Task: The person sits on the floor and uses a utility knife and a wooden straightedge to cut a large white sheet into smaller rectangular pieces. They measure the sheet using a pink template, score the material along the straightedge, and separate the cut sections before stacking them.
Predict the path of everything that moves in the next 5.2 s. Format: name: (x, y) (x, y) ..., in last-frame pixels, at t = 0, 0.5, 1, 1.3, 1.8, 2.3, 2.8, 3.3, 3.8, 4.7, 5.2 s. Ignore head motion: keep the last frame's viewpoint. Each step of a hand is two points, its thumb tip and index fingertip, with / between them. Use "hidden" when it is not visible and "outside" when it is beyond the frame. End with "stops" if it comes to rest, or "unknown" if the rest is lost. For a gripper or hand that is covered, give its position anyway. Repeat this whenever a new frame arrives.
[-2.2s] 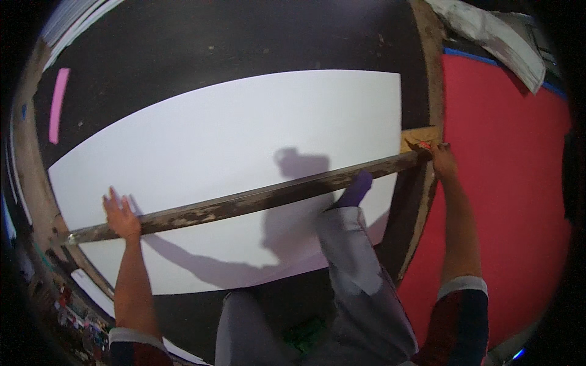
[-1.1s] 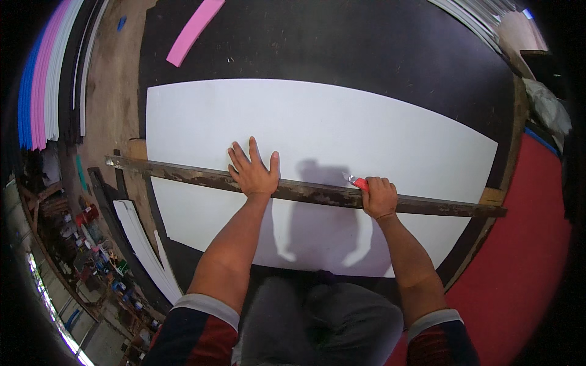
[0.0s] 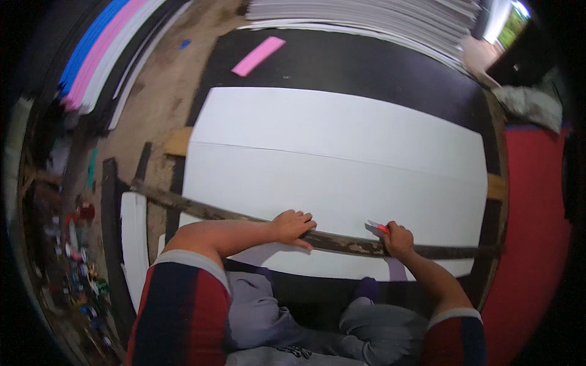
long dark wooden straightedge: (325, 242) (313, 256) stops
red utility knife: (381, 228) (306, 166) (208, 140) (204, 142) (232, 146) (285, 143) (284, 150) (351, 142) (346, 157) (389, 166) (438, 173)
long white foam strip: (343, 126) (343, 126) (343, 126) (343, 126) (343, 126) (343, 126) (343, 126) (343, 126) (350, 127) (364, 131) (385, 136)
large white foam sheet: (330, 212) (330, 212) (252, 202) (251, 201) (250, 202) (270, 204) (288, 210) (322, 214) (330, 228) stops
left hand: (309, 243)/(310, 224) (211, 148)/(197, 151) (197, 153)/(199, 160) (197, 154)/(200, 160) (195, 154)/(198, 160) (219, 139)/(213, 142) (244, 147)/(239, 154) (315, 176)/(299, 164) (317, 182)/(301, 163) (311, 181)/(296, 162) (384, 191)/(365, 173)
right hand: (386, 234)/(389, 229) (316, 174)/(312, 164) (226, 142)/(213, 136) (220, 143)/(206, 139) (247, 147)/(232, 143) (295, 148)/(292, 142) (299, 150)/(294, 148) (370, 149)/(364, 142) (364, 161)/(347, 155) (401, 170)/(388, 164) (448, 178)/(443, 170)

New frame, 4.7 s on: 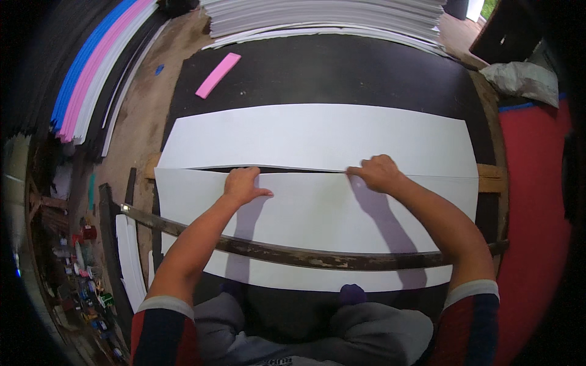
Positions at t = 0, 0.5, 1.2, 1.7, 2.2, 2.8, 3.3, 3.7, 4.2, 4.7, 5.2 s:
red utility knife: (352, 172) (413, 172) (415, 175) (464, 178) (474, 181) (475, 182) (477, 181) (474, 182) (442, 199) (400, 217) (388, 231)
long white foam strip: (320, 137) (335, 141) (340, 137) (344, 137) (348, 139) (348, 137) (352, 135) (352, 136) (349, 133) (332, 135) (333, 135)
left hand: (271, 195)/(255, 178) (350, 198)/(330, 181) (361, 198)/(347, 182) (358, 199)/(343, 181) (354, 203)/(338, 184) (355, 202)/(339, 183) (356, 202)/(341, 180) (352, 201)/(336, 181) (347, 200)/(331, 179) (339, 195)/(332, 174) (313, 176)/(297, 151)
right hand: (366, 175)/(351, 170) (425, 176)/(418, 168) (424, 179)/(420, 174) (470, 179)/(467, 178) (480, 180)/(479, 179) (485, 180)/(485, 178) (483, 183)/(480, 181) (479, 184)/(477, 182) (493, 187)/(495, 187) (401, 225)/(404, 214) (386, 169)/(388, 146)

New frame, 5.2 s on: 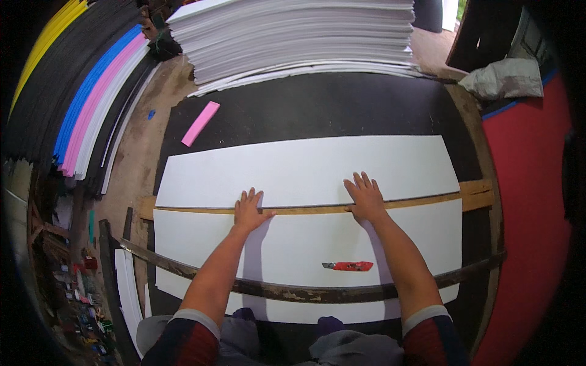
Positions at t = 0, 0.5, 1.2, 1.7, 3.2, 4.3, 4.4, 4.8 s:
long white foam strip: (309, 172) (282, 147) (252, 155) (23, 125) hidden outside outside outside
left hand: (274, 215)/(259, 191) (230, 164)/(234, 155) (225, 197)/(239, 184) (126, 280)/(144, 260) (131, 6)/outside (217, 26)/(227, 20) (216, 29)/(226, 23) (219, 33)/(227, 24)
right hand: (349, 204)/(348, 179) (368, 143)/(370, 140) (381, 185)/(367, 172) (467, 281)/(447, 245) outside (324, 4)/(309, 2) (325, 7)/(309, 4) (321, 12)/(312, 5)

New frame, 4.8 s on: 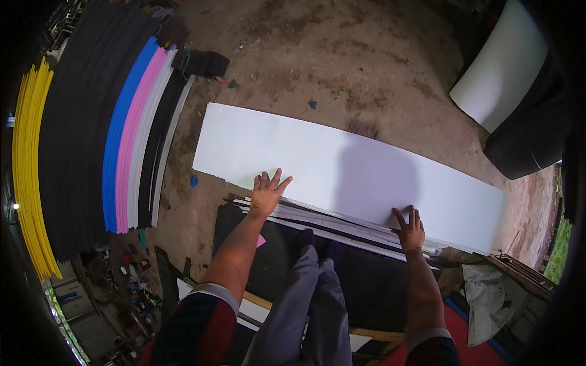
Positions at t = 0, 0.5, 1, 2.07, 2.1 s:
long white foam strip: (346, 176) (339, 168) (319, 162) (282, 169) (282, 169)
left hand: (278, 190)/(290, 176) (292, 208)/(293, 177) (302, 212)/(301, 182) (308, 269)/(300, 267) (307, 273)/(300, 272)
right hand: (393, 232)/(397, 208) (356, 169)/(372, 139) (356, 159)/(370, 142) (311, 242)/(294, 230) (308, 249)/(290, 238)

